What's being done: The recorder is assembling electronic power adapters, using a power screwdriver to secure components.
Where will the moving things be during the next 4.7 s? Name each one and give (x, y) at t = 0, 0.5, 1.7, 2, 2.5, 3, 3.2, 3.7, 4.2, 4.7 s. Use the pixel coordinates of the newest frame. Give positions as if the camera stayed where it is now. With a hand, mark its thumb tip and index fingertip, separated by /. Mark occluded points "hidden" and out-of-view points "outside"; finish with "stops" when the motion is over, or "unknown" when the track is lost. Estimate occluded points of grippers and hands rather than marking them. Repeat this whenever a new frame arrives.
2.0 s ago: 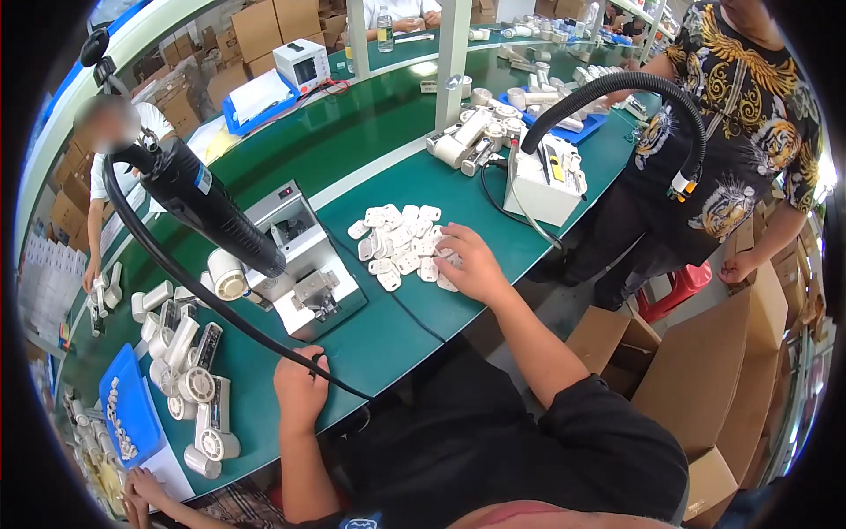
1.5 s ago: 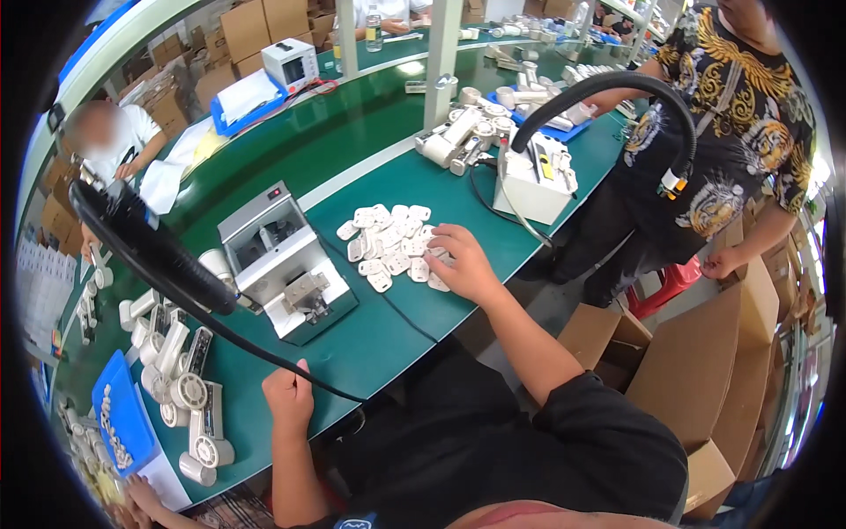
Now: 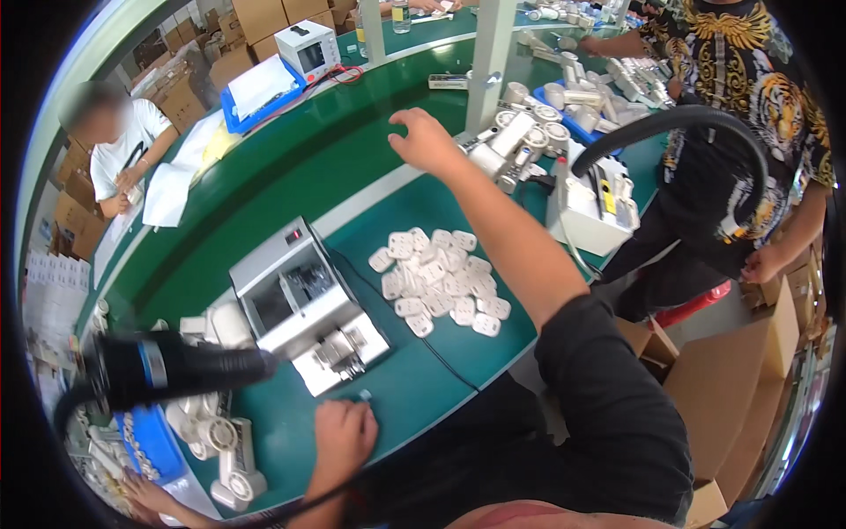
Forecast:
black electric screwdriver: (178, 366) (178, 366) (178, 366) (178, 366) (220, 352) (305, 304) (317, 367) (310, 463) (322, 284) (384, 415)
white handheld fan: (451, 82) (463, 86) (361, 443) (353, 451) (331, 457) (324, 464) (332, 458) (343, 452) (337, 456) (336, 458)
small white plastic end cap: hidden hidden (494, 296) (382, 375) (336, 422) (332, 430) (342, 425) (355, 418) (344, 421) (347, 424)
left hand: (367, 418)/(364, 411) (380, 430)/(377, 418) (378, 405)/(339, 387) (394, 423)/(334, 395) (356, 435)/(326, 397) (355, 449)/(321, 397) (364, 441)/(328, 395) (383, 431)/(340, 392) (376, 442)/(325, 394) (380, 448)/(327, 395)
right hand: (394, 141)/(395, 121) (424, 93)/(425, 83) (498, 300)/(506, 285) (395, 377)/(376, 357) (233, 377)/(220, 304) (273, 339)/(275, 305) (288, 375)/(278, 333) (277, 493)/(225, 429) (273, 351)/(261, 306) (330, 479)/(254, 401)

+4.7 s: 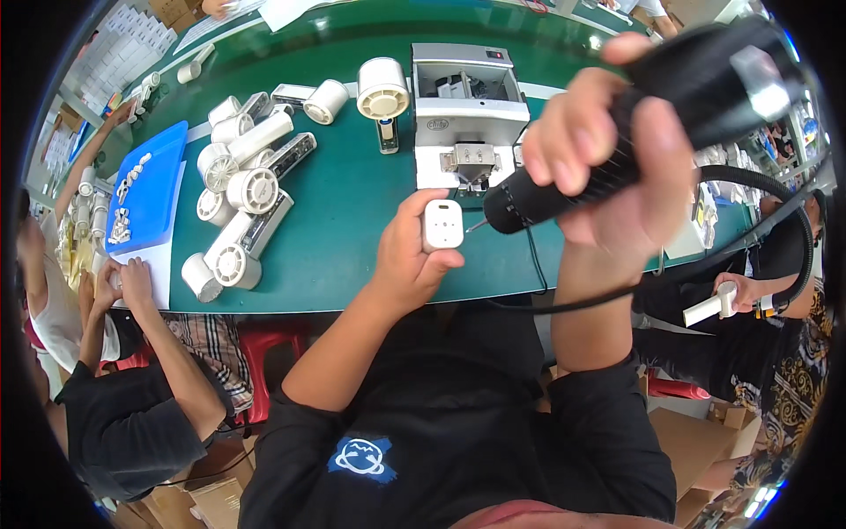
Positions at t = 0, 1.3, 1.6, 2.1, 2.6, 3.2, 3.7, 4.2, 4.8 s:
black electric screwdriver: (648, 132) (626, 105) (642, 128) (628, 134) (556, 63) (350, 15) stops
white handheld fan: (440, 231) (264, 12) (329, 55) (307, 90) (277, 93) stops
left hand: (469, 261)/(435, 190) (274, 23)/outside (332, 73)/(338, 40) (305, 118)/(328, 81) (410, 64)/(411, 55) (374, 165)/(360, 147) (364, 165)/(354, 146) (360, 167)/(350, 147) (373, 168)/(360, 149)
right hand: (656, 108)/(593, 38) (611, 151)/(607, 72) (624, 183)/(611, 121) (608, 194)/(600, 130) (492, 151)/(503, 110) (575, 132)/(576, 122) (605, 153)/(596, 146) (540, 194)/(560, 154) (539, 139)/(547, 109)

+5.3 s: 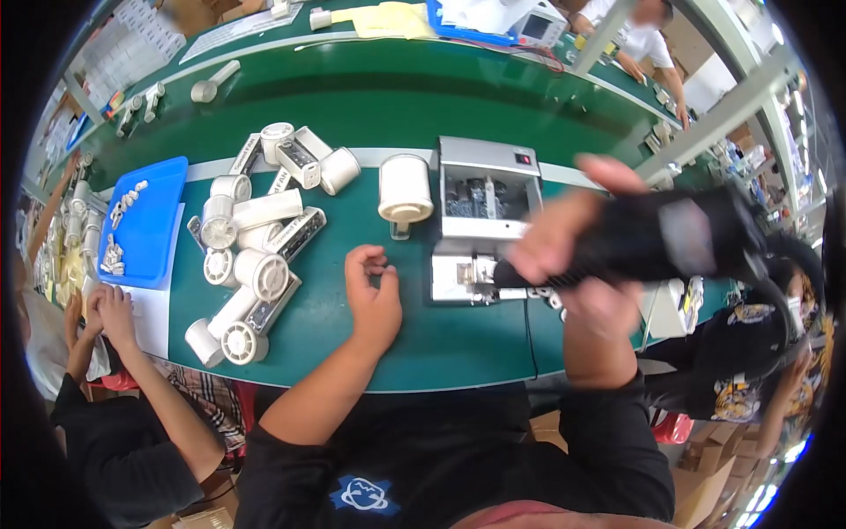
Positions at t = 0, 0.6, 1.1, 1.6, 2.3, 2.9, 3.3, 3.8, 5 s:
black electric screwdriver: (634, 238) (621, 207) (651, 270) (621, 263) (643, 277) (678, 307) stops
clear plastic bag of screws: hidden hidden hidden hidden hidden hidden outside (601, 121) (617, 175)
left hand: (388, 271)/(377, 252) (402, 295)/(387, 272) (394, 295)/(383, 280) unknown
right hand: (588, 300)/(584, 146) (682, 333)/(696, 257) (622, 326)/(629, 200) (600, 317)/(601, 200) (595, 329)/(623, 224) (640, 129)/(570, 81) outside (648, 165)/(646, 163) (681, 174)/(680, 154)

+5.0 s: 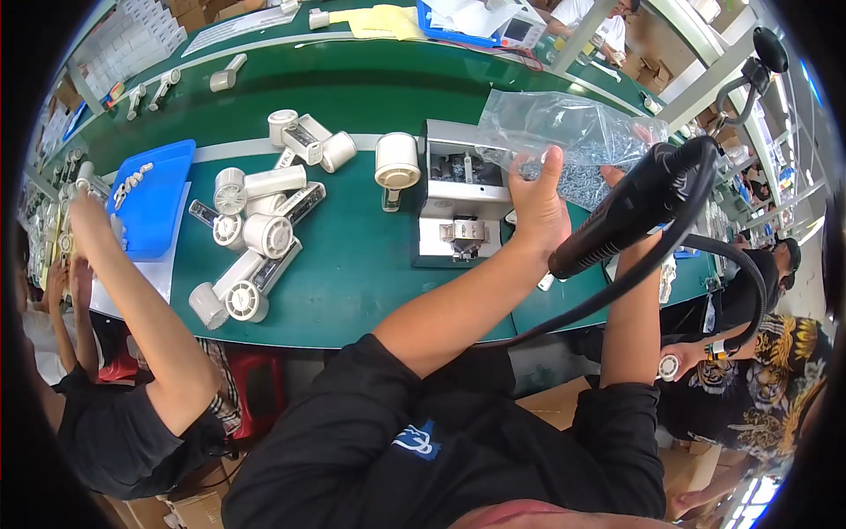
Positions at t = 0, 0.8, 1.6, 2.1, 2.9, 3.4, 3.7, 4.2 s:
clear plastic bag of screws: (575, 152) (575, 151) (577, 151) (577, 157) (581, 169) (578, 169) stops
left hand: (556, 151)/(534, 151) (560, 150)/(545, 134) (550, 147)/(529, 133) (552, 154)/(539, 145) (573, 176)/(533, 160) (570, 190)/(562, 160) (560, 185)/(545, 152) (573, 196)/(543, 163)
right hand: (630, 148)/(632, 133) (610, 158)/(631, 117) (618, 162)/(628, 113) (622, 166)/(631, 115) (627, 175)/(640, 123) (622, 163)/(635, 112) (616, 159)/(631, 104) (616, 158)/(626, 102)

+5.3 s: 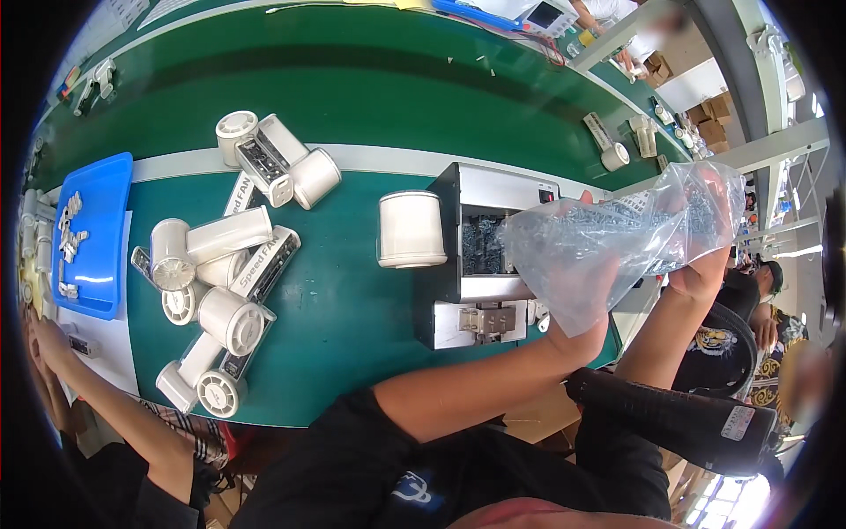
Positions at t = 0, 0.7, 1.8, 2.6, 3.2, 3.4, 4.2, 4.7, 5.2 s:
clear plastic bag of screws: (624, 239) (622, 237) (616, 248) (599, 213) (597, 218) (597, 204) (609, 163) outside hidden
left hand: (609, 262)/(601, 224) (606, 262)/(613, 230) (631, 271)/(590, 218) (631, 267)/(582, 202) (623, 213)/(586, 173) (649, 202)/(605, 159) (670, 226)/(640, 123) unknown
right hand: (677, 245)/(700, 169) (681, 236)/(699, 164) (661, 274)/(673, 221) (612, 270)/(613, 231) (603, 259)/(593, 229) (607, 253)/(594, 235) (632, 240)/(617, 196) (629, 136)/(596, 78) (578, 290)/(588, 280)

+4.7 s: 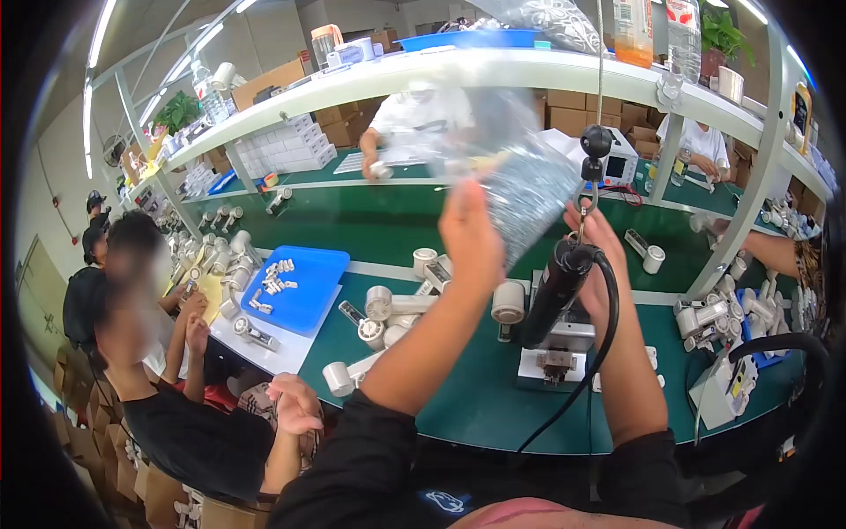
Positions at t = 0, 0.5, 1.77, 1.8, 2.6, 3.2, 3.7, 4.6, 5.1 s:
black electric screwdriver: (555, 291) (555, 291) (555, 291) (555, 291) (555, 291) (555, 291) (555, 291) (560, 289) (623, 281)
clear plastic bag of screws: (513, 172) (345, 3) (442, 11) (442, 11) hidden hidden hidden hidden hidden
white handheld fan: (645, 250) (645, 250) (642, 250) (646, 251) (543, 411) (520, 400) (516, 395) (518, 396) (498, 389)
small white plastic end cap: hidden hidden hidden hidden hidden (596, 387) (601, 399) (521, 396) (550, 387)
left hand: (464, 181)/(473, 168) outside (275, 77)/(281, 65) (263, 113)/(270, 98) (518, 423)/(516, 383) (533, 419)/(532, 383) (519, 417)/(522, 379) (531, 418)/(529, 380) (550, 410)/(544, 373)
right hand: (592, 226)/(584, 206) (642, 364)/(648, 354) (632, 261)/(649, 247) (637, 262)/(656, 248) (595, 413)/(603, 391) (606, 378)/(601, 362) (605, 407)/(604, 396) (532, 302)/(552, 266) (546, 400)/(553, 380)

